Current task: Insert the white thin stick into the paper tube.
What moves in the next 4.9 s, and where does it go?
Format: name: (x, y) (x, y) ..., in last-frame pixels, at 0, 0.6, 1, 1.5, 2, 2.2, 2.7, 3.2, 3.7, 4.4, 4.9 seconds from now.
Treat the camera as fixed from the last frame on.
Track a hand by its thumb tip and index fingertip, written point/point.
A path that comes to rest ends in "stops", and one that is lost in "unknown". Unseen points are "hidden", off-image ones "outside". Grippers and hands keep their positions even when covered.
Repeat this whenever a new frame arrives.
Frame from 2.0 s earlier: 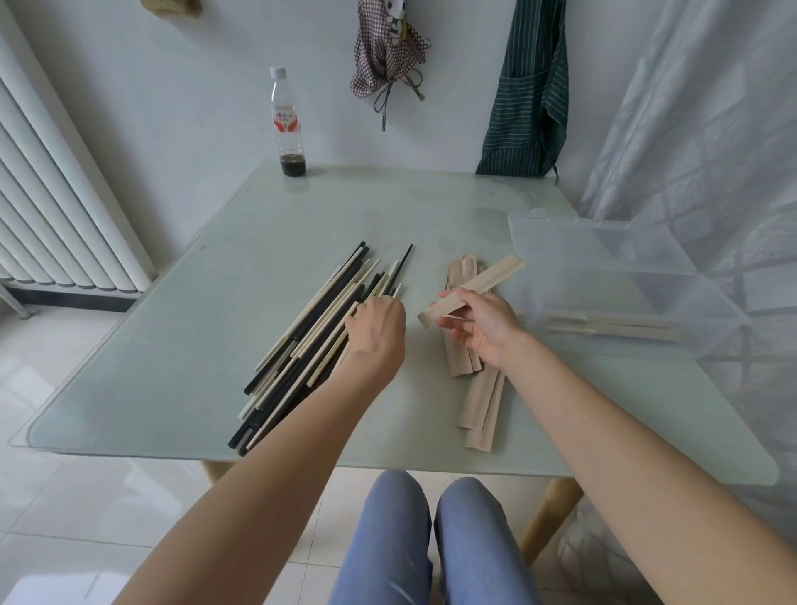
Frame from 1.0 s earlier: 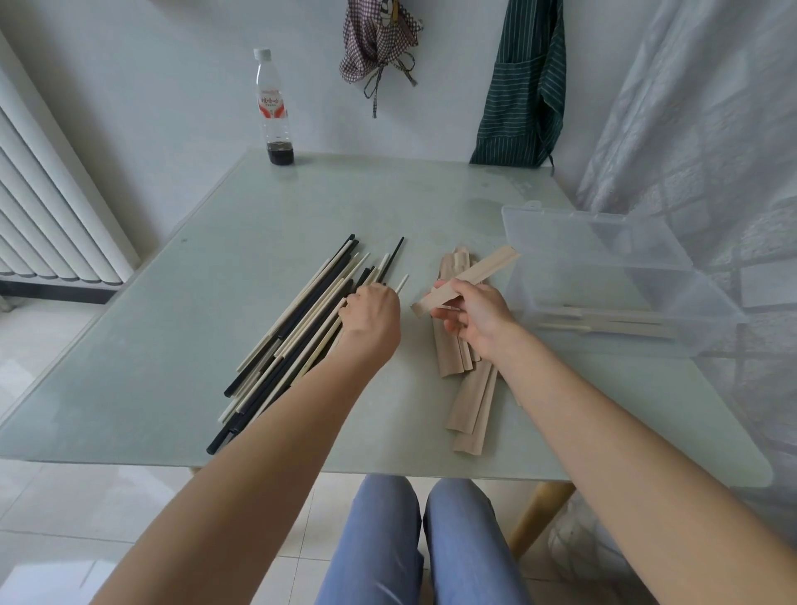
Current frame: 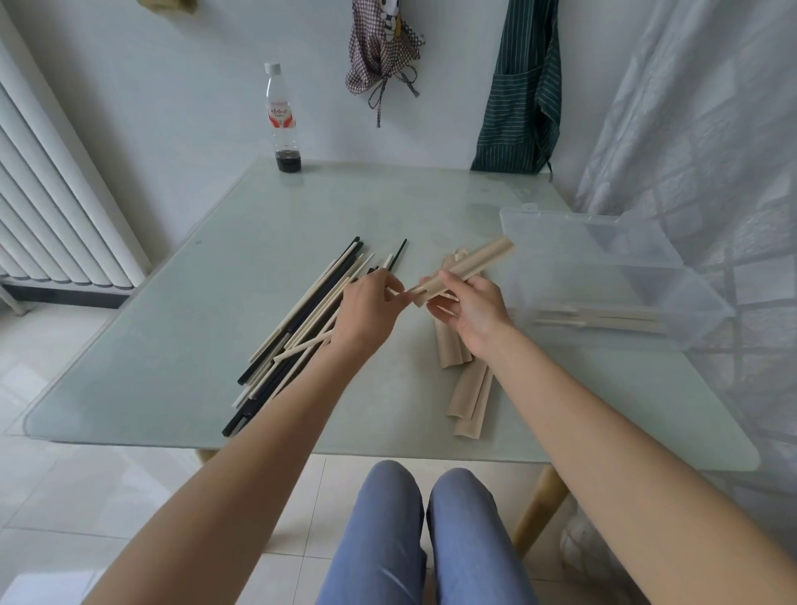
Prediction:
brown paper sleeve: (463, 269) (473, 262) (471, 256) (448, 263) (456, 268) (460, 267) (460, 268) (462, 265) (488, 260) (515, 266) (508, 272)
white thin stick: (361, 319) (371, 311) (383, 310) (423, 297) (431, 299) (434, 300) (434, 301) (436, 299) (454, 289) (479, 281) (476, 285)
white thin stick: hidden hidden hidden hidden hidden hidden (364, 316) (360, 319) (360, 291) (353, 315) (372, 315)
left hand: (410, 288)/(400, 290) (398, 293)/(383, 291) (384, 290)/(374, 303) (344, 321)/(349, 322) (357, 311)/(369, 300) (360, 310)/(375, 299) (355, 314)/(358, 308) (376, 286)/(405, 280) (431, 242)/(424, 255) (431, 290)/(422, 291) (442, 292)/(435, 279)
right hand: (444, 271)/(437, 274) (448, 266)/(446, 267) (439, 265)/(438, 267) (422, 281)/(424, 282) (429, 285)/(429, 285) (434, 285)/(434, 285) (433, 286)/(432, 286) (434, 285)/(435, 285) (455, 274)/(454, 279) (475, 271)/(473, 281) (475, 274)/(473, 285)

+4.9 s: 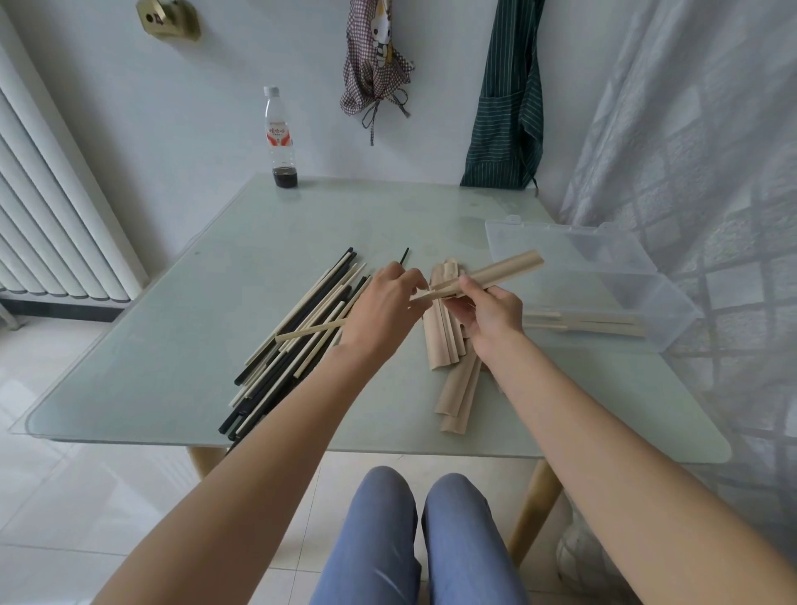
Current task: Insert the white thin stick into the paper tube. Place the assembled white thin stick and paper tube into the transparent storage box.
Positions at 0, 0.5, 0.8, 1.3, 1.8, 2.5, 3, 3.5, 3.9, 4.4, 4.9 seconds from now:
brown paper sleeve: (489, 276) (489, 282) (490, 278) (494, 271) (507, 266) (503, 266) (534, 248) (597, 282) (596, 317) stops
white thin stick: (461, 288) (458, 292) (459, 288) (462, 284) (472, 276) (474, 274) (506, 256) (575, 280) (578, 319) stops
white thin stick: (362, 317) (371, 303) (373, 302) (396, 302) (438, 281) (470, 271) (504, 253) (573, 277) (575, 317) stops
left hand: (429, 295)/(422, 283) (420, 294)/(415, 290) (415, 309)/(412, 303) (417, 296)/(414, 295) (416, 287)/(407, 280) (420, 263)/(397, 252) (454, 263)/(458, 261) (536, 263)/(540, 258) (551, 289)/(544, 284) (422, 292)/(431, 294) (420, 329)/(426, 326)
right hand: (460, 279)/(458, 288) (459, 280)/(458, 289) (462, 276)/(461, 281) (455, 273)/(453, 275) (471, 266)/(471, 272) (462, 266)/(461, 270) (519, 255)/(516, 278) (587, 286)/(575, 276) (587, 307)/(579, 292) (469, 284)/(455, 284) (428, 331)/(438, 325)

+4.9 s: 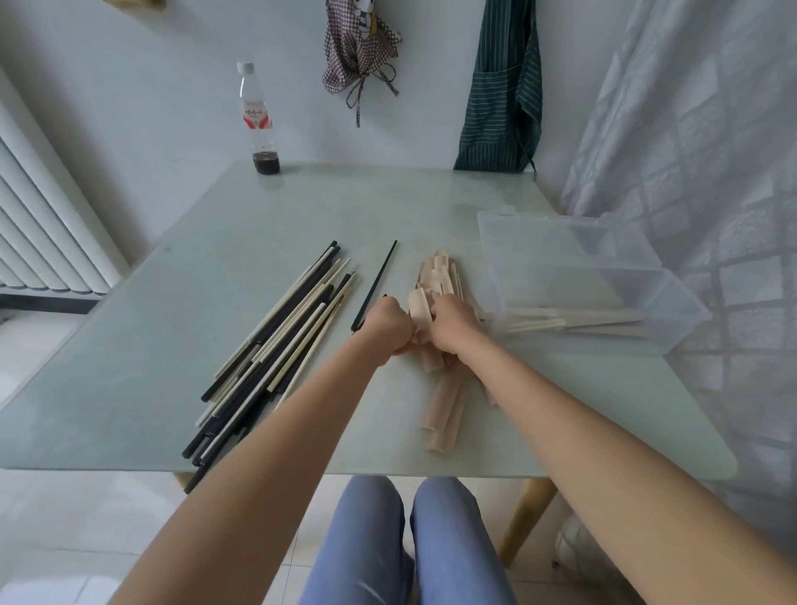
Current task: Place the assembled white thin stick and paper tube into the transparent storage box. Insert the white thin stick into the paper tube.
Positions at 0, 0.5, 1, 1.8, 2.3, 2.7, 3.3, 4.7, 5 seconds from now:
brown paper sleeve: (422, 324) (389, 298) (405, 304) (427, 305) (450, 331) (442, 340) (420, 330) (434, 336) (439, 333)
white thin stick: hidden (302, 338) (306, 342) (324, 292) (312, 302) (315, 288) (357, 303) (404, 308) (413, 296)
white thin stick: hidden hidden hidden hidden hidden hidden hidden (320, 326) (328, 281)
left hand: (406, 334)/(413, 330) (303, 329)/(309, 325) (315, 327)/(312, 305) (342, 276)/(363, 267) (341, 288)/(358, 285) (343, 289)/(358, 292) (377, 296)/(368, 295) (310, 315)/(310, 316) (330, 289)/(346, 285)
right hand: (415, 336)/(425, 329) (374, 288)/(380, 295) (384, 290)/(373, 293) (411, 272)/(402, 289) (420, 296)/(412, 309) (416, 319)/(410, 338) (390, 314)/(385, 336) (401, 299)/(393, 310) (415, 289)/(401, 297)

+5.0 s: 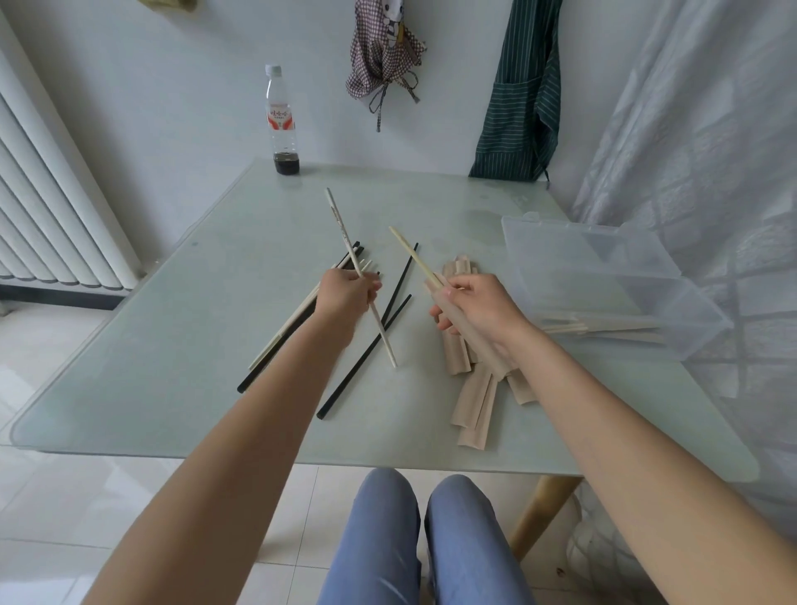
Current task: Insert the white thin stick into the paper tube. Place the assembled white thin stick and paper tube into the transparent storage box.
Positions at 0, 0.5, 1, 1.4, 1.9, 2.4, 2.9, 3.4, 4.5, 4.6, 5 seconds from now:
brown paper sleeve: (471, 332) (468, 349) (473, 350) (470, 346) (477, 335) (485, 320) (540, 278) (635, 286) (620, 326) stops
white thin stick: (446, 296) (445, 309) (445, 315) (441, 312) (446, 301) (457, 296) (503, 270) (606, 282) (600, 327) stops
white thin stick: (362, 278) (369, 286) (356, 268) (384, 268) (409, 277) (440, 288) (496, 265) (604, 278) (597, 325) stops
left hand: (364, 286)/(379, 283) (395, 296)/(397, 288) (381, 278)/(389, 278) (401, 280)/(393, 280) (395, 268)/(398, 277) (415, 271)/(418, 285) (425, 242)/(398, 229) (532, 258)/(532, 260) (420, 325)/(423, 336) (428, 314)/(428, 323) (384, 329)/(367, 321)
right hand: (448, 288)/(433, 296) (439, 301)/(427, 309) (442, 310)/(430, 316) (436, 305)/(422, 313) (439, 294)/(425, 300) (445, 284)/(431, 294) (480, 282)/(482, 261) (598, 289)/(595, 281) (468, 322)/(470, 338) (449, 295)/(459, 322) (427, 294)/(435, 286)

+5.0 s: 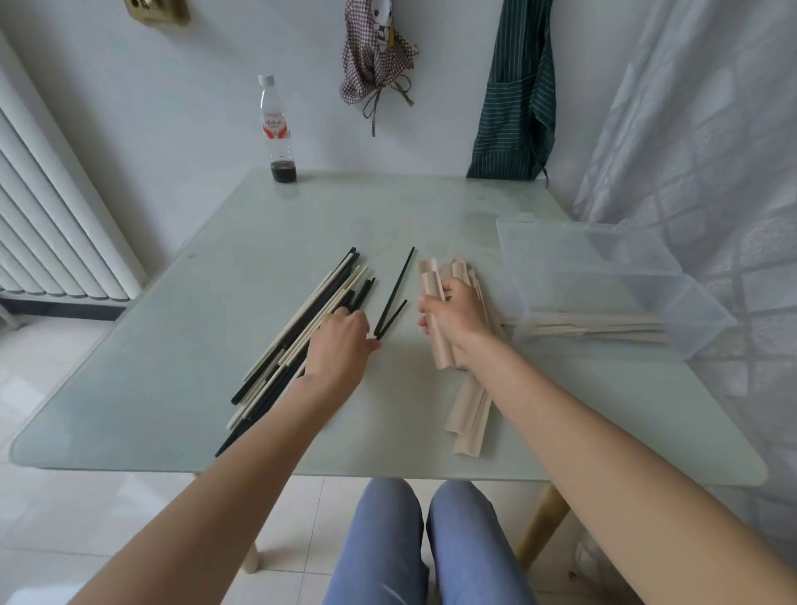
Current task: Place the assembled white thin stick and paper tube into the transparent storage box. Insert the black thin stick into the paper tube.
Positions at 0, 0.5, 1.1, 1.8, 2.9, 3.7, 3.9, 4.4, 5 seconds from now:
brown paper sleeve: (436, 314) (459, 329) (468, 330) (472, 301) (477, 307) (485, 317) (497, 318) stops
black thin stick: (361, 353) (347, 320) (336, 297) (381, 294) (440, 275) (461, 280) (472, 282) (469, 294) (459, 296)
black thin stick: (395, 289) (395, 289) (395, 289) (395, 289) (395, 289) (371, 294) (374, 291) (370, 296) (362, 296)
left hand: (378, 336)/(361, 328) (353, 318)/(367, 297) (350, 298)/(366, 294) (375, 283)/(373, 280) (366, 296)/(367, 283) (371, 290)/(370, 304) (359, 306)/(385, 271) (381, 288)/(391, 285) (378, 290)/(382, 287)
right hand: (420, 300)/(428, 291) (444, 293)/(435, 309) (446, 301)/(435, 311) (433, 294)/(432, 308) (448, 274)/(441, 288) (465, 280)/(452, 285) (479, 282)/(461, 280) (478, 289)/(464, 291) (459, 292)/(452, 295)

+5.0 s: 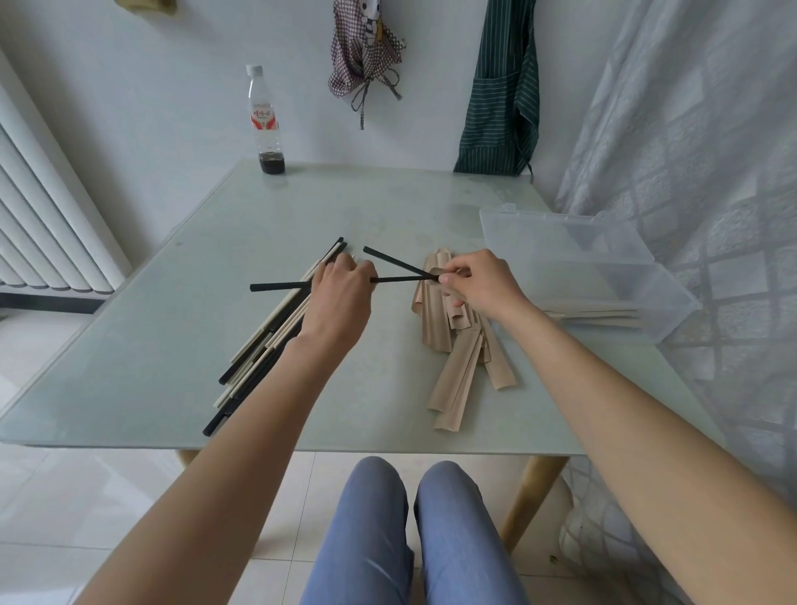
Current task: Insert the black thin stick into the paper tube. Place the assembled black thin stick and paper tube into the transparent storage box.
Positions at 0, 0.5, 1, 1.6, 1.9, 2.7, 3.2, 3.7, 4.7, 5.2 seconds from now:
brown paper sleeve: (481, 303) (480, 305) (479, 304) (484, 308) (475, 308) (476, 310) (479, 315) (484, 291) (601, 296) (601, 296)
black thin stick: (441, 278) (436, 282) (433, 285) (443, 280) (436, 278) (436, 280) (437, 285) (438, 273) (573, 294) (573, 294)
black thin stick: (349, 282) (327, 271) (331, 265) (335, 254) (348, 253) (396, 272) (424, 286) (434, 277) (574, 297) (574, 297)
left hand: (364, 274)/(368, 272) (386, 267)/(388, 270) (391, 267)/(387, 270) (395, 263)/(394, 267) (412, 267)/(406, 265) (391, 276)/(389, 275) (374, 271)/(354, 223) (361, 264)/(343, 220) (540, 254)/(534, 238) (422, 316)/(413, 315)
right hand: (442, 276)/(436, 279) (440, 280)/(435, 283) (436, 286)/(427, 286) (440, 288)/(427, 279) (434, 289)/(419, 281) (432, 291)/(419, 288) (436, 291)/(425, 293) (433, 281)/(426, 289) (560, 275)/(548, 263) (460, 296)/(440, 278)

